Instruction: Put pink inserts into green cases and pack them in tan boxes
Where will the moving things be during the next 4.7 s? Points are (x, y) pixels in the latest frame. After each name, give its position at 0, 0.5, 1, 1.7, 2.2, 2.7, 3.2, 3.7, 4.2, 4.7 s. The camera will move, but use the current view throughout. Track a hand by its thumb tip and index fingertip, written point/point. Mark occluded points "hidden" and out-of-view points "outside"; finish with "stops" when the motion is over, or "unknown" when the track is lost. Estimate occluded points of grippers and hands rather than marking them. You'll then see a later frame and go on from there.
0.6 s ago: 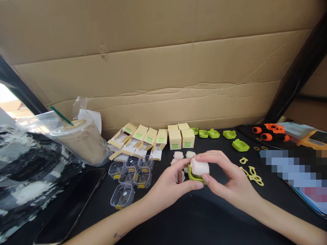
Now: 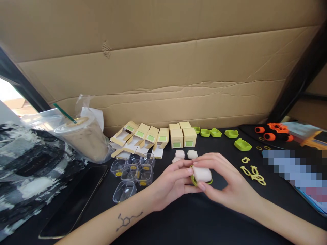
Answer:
green case lid with yellow loop: (199, 181) (195, 183) (200, 191) (202, 194) (199, 187) (198, 187) (200, 187) (191, 176) (190, 171) (196, 188)
pale pink roller insert: (202, 174) (201, 179) (202, 187) (203, 189) (203, 182) (204, 180) (203, 182) (191, 179) (190, 173) (196, 196)
left hand: (197, 171)/(198, 165) (196, 179)/(196, 168) (195, 184)/(196, 174) (198, 182)/(198, 176) (196, 180)/(201, 173) (198, 177)/(203, 174) (196, 179)/(200, 174) (200, 169)/(198, 165) (207, 179)/(200, 165) (207, 216)/(203, 185)
right hand: (202, 178)/(194, 168) (202, 182)/(194, 174) (204, 189)/(195, 184) (204, 192)/(195, 186) (201, 184)/(196, 178) (200, 185)/(197, 174) (199, 185)/(195, 175) (204, 180)/(198, 174) (205, 179)/(201, 176) (213, 198)/(207, 202)

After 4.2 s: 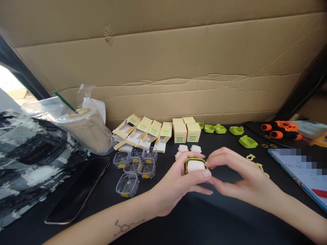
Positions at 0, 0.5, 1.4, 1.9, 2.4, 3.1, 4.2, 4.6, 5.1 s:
green case lid with yellow loop: (196, 165) (201, 182) (201, 177) (200, 174) (223, 172) (221, 155) (216, 158) (205, 171) (203, 179)
pale pink roller insert: (196, 167) (201, 190) (201, 181) (203, 182) (222, 169) (209, 155) (205, 159) (196, 176) hidden
clear plastic case base: (147, 167) (147, 167) (147, 167) (147, 167) (147, 167) (149, 169) (188, 189) (195, 196) (198, 197)
left hand: (214, 173)/(206, 160) (212, 211)/(209, 180) (219, 193)/(208, 169) (209, 165)/(205, 166) (200, 157)/(199, 154) (147, 175)/(149, 173) (193, 209)/(194, 201) (204, 218)/(195, 182) (202, 223)/(192, 179)
right hand: (211, 174)/(207, 171) (218, 193)/(213, 197) (218, 184)/(213, 187) (215, 184)/(208, 178) (215, 178)/(221, 164) (211, 163)/(210, 146) (210, 169)/(212, 143) (204, 183)/(201, 160) (202, 192)/(194, 170)

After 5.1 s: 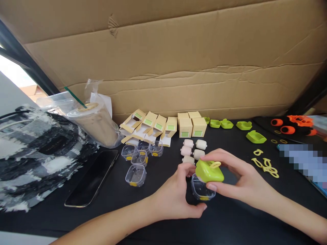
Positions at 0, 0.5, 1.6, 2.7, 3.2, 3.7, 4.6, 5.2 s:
green case lid with yellow loop: (209, 171) (204, 184) (204, 185) (216, 182) (227, 161) (227, 156) stops
clear plastic case base: (203, 188) (200, 194) (201, 195) (211, 189) (222, 168) (224, 163) stops
tan box with green label: (171, 126) (171, 126) (171, 126) (171, 126) (171, 124) (170, 124) (199, 153) (194, 154)
left hand: (207, 211)/(197, 172) (202, 204)/(193, 172) (200, 206)/(193, 174) (191, 173)/(193, 159) (172, 131)/(172, 124) (172, 128)/(171, 122) (194, 180)/(196, 149) (189, 168)/(187, 150)
right hand: (207, 183)/(201, 162) (206, 192)/(195, 176) (204, 199)/(197, 183) (222, 193)/(207, 181) (229, 170)/(222, 162) (230, 168)/(215, 144) (201, 200)/(208, 146) (204, 200)/(203, 151)

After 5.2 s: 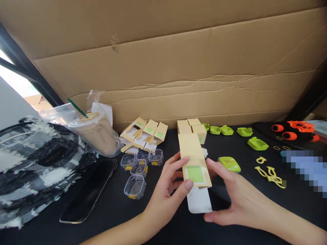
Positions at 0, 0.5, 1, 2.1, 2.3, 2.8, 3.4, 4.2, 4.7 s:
green case lid with yellow loop: (229, 164) (229, 164) (229, 164) (229, 164) (229, 164) (229, 164) (229, 164) (229, 164) (220, 159)
clear plastic case base: (226, 171) (226, 171) (226, 171) (226, 171) (226, 171) (226, 171) (226, 171) (226, 171) (207, 159)
tan box with green label: (194, 165) (191, 164) (194, 166) (197, 171) (199, 172) (199, 172) (201, 173) (213, 195) (211, 194)
left hand: (189, 180)/(187, 160) (191, 181)/(186, 158) (193, 183)/(188, 159) (191, 181)/(194, 167) (192, 183)/(196, 169) (193, 187)/(196, 170) (196, 193)/(190, 164) (197, 213)/(195, 178) (201, 214)/(195, 178)
right hand: (207, 214)/(203, 161) (208, 202)/(194, 176) (215, 199)/(205, 188) (215, 200)/(210, 197) (216, 200)/(210, 197) (216, 199)/(212, 197) (217, 199)/(212, 203) (230, 174)/(220, 155) (215, 171)/(211, 149)

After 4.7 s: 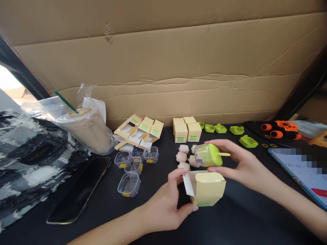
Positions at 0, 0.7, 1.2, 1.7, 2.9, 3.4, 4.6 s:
green case lid with yellow loop: (215, 155) (214, 181) (207, 183) (206, 186) hidden hidden hidden
clear plastic case base: (202, 156) (205, 189) (205, 195) (204, 198) hidden hidden hidden
tan box with green label: (205, 189) (203, 198) (205, 196) (205, 195) (207, 188) (206, 188) (188, 118)
left hand: (195, 209)/(190, 174) (195, 211)/(192, 175) (196, 212)/(194, 174) (195, 210)/(192, 175) (195, 213)/(201, 182) (195, 212)/(195, 175) (192, 211)/(194, 189)
right hand: (209, 167)/(206, 146) (214, 196)/(201, 169) (211, 198)/(202, 183) (211, 198)/(200, 186) (210, 179)/(197, 174) (205, 171)/(193, 175) (188, 119)/(188, 108)

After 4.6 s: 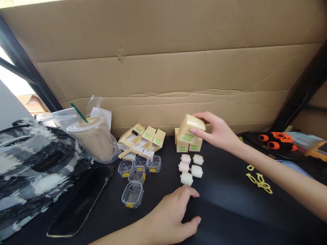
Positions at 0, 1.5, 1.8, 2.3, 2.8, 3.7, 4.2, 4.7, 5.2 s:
tan box with green label: (191, 129) (171, 136) stops
green case lid: hidden (219, 139) (220, 141) (196, 186) (194, 188) (197, 188) (198, 191) (199, 192) (196, 191)
small yellow plastic loop: (250, 167) (250, 167) (250, 167) (250, 167) (250, 167) (223, 157) (202, 187) hidden hidden
left hand: (197, 224)/(198, 201) (190, 210)/(194, 206) (193, 213)/(199, 206) (190, 193)/(192, 180) (188, 180)/(196, 175) (192, 183)/(201, 179) (201, 195)/(196, 187) (202, 199)/(197, 189) (201, 196)/(197, 189)
right hand: (190, 130)/(191, 120) (213, 140)/(213, 136) (218, 142)/(218, 138) (204, 200)/(201, 200) (244, 160)/(234, 160) (224, 160)/(227, 164) (205, 190)/(204, 196) (205, 193)/(205, 203) (203, 193)/(201, 203)

